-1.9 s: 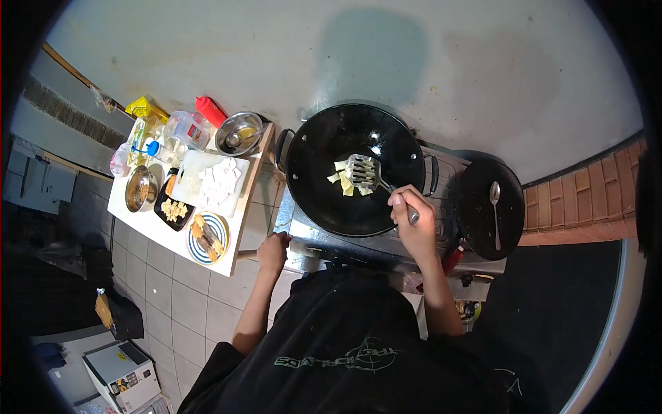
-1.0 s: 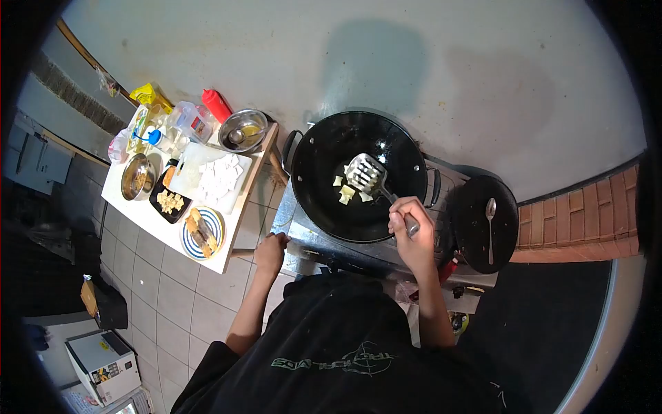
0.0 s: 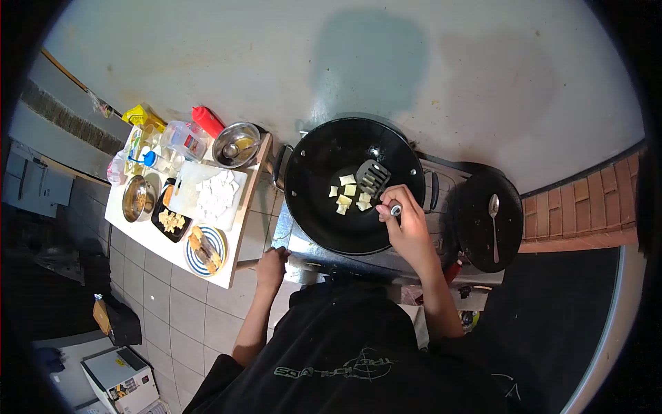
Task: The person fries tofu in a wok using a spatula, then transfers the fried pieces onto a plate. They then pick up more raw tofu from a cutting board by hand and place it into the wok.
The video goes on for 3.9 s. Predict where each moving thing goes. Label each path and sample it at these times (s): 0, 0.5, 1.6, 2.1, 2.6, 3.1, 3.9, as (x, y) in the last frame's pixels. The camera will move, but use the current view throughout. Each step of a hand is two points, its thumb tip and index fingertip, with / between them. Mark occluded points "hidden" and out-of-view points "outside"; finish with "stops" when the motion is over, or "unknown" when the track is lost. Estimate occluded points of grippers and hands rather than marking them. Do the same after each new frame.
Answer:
slotted metal spatula: (378, 187) (369, 190) (368, 186) (384, 184) (386, 189) (385, 190) (371, 201)

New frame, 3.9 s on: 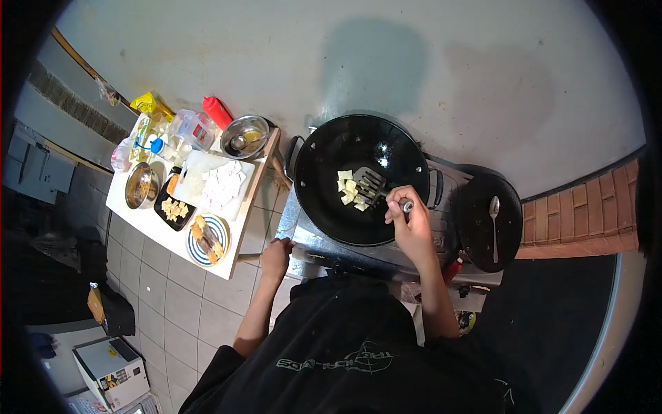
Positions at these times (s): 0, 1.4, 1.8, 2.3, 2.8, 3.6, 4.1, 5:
slotted metal spatula: (380, 191) (408, 183) (381, 188) (361, 172) (365, 170) (392, 184) (391, 179) (395, 171)
right hand: (390, 200)/(394, 202) (414, 152)/(421, 155) (391, 163)/(398, 164) (362, 165)/(371, 161) (369, 166)/(378, 162) (408, 160)/(411, 164) (401, 155)/(406, 163) (407, 157)/(412, 163)

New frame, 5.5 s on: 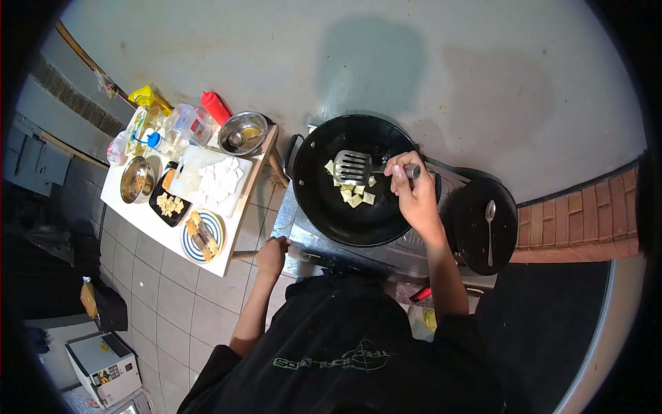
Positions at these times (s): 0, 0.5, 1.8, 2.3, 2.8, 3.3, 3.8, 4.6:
slotted metal spatula: (369, 169) (407, 188) (359, 201) (384, 197) (369, 192) (401, 169) (380, 167) (376, 170)
right hand: (395, 164)/(394, 168) (415, 163)/(422, 168) (362, 226)/(368, 224) (402, 178)/(406, 184) (378, 186)/(384, 186) (410, 143)/(415, 147) (406, 140)/(405, 150) (401, 153)/(399, 162)

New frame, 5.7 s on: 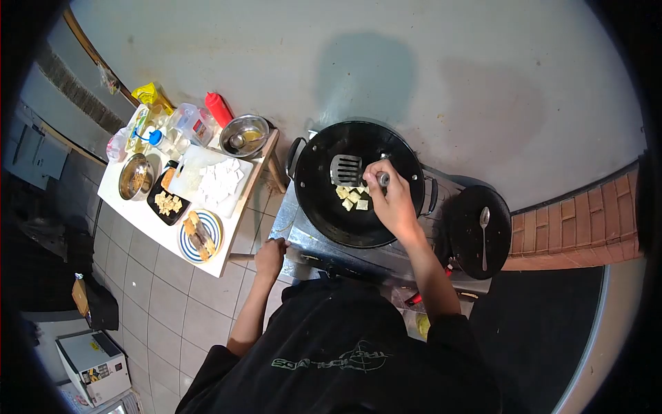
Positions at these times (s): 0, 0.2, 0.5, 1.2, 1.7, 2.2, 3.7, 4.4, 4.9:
slotted metal spatula: (357, 174) (365, 169) (375, 164) (383, 181) (379, 185) (392, 185) (391, 200) (374, 205) (401, 177)
bunch of pale yellow tofu pieces: (353, 196) (355, 192) (354, 191) (350, 191) (351, 190) (350, 187) (360, 193) (363, 184) (360, 183)
right hand: (367, 173)/(373, 172) (375, 169)/(381, 169) (381, 168)/(386, 166) (396, 181)/(397, 179) (388, 199)/(392, 195) (405, 200)/(407, 199) (416, 201)/(411, 203) (388, 208)/(391, 207) (409, 182)/(412, 182)

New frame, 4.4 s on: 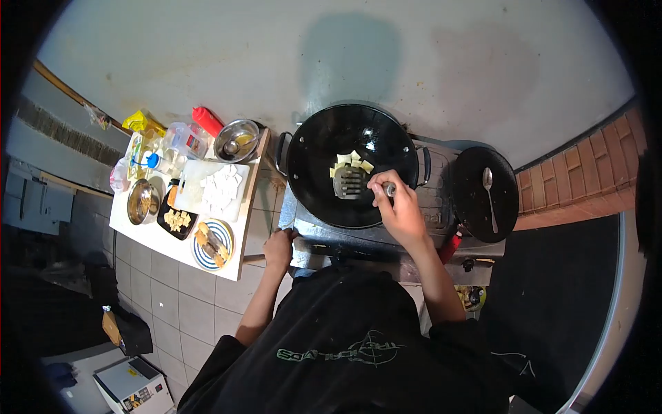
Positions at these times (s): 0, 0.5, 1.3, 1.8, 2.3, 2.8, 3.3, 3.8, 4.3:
slotted metal spatula: (361, 184) (384, 152) (385, 152) (384, 160) (369, 169) (359, 167) (357, 173) (389, 169) (400, 180)
bunch of pale yellow tofu pieces: (351, 166) (348, 165) (343, 169) (348, 173) (338, 172) (329, 164) (333, 176) (342, 176) (342, 176)
right hand: (376, 184)/(379, 183) (393, 154)/(396, 154) (390, 135)/(399, 140) (392, 131)/(400, 142) (385, 150)/(386, 167) (380, 156)/(372, 163) (373, 205)/(369, 198) (408, 206)/(405, 206) (419, 213)/(414, 218)

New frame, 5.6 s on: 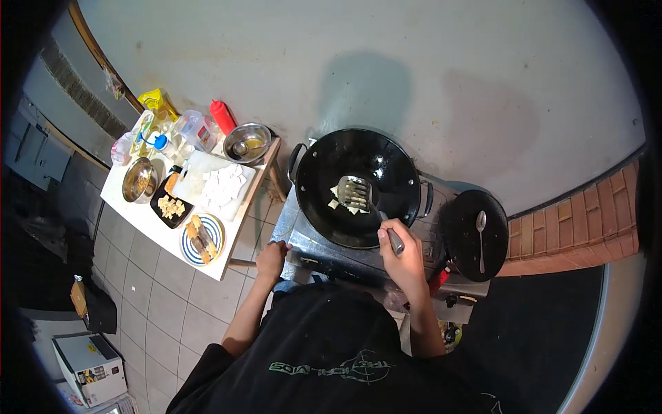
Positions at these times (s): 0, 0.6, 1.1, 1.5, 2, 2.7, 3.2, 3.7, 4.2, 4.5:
slotted metal spatula: (369, 206) (365, 204) (358, 201) (397, 186) (390, 199) (371, 194) (366, 196) (378, 196) (404, 200) (393, 197)
bunch of pale yellow tofu pieces: (348, 199) (354, 199) (352, 197) (353, 192) (352, 190) (344, 185) (338, 183) (344, 185) (376, 200) (366, 198)
right hand: (381, 229)/(383, 229) (373, 239)/(375, 235) (364, 233)/(365, 228) (408, 173)/(415, 184) (404, 178)/(410, 194) (392, 187)/(387, 197) (389, 193)/(383, 199) (411, 195)/(404, 199) (426, 183)/(420, 192) (413, 182)/(410, 191)

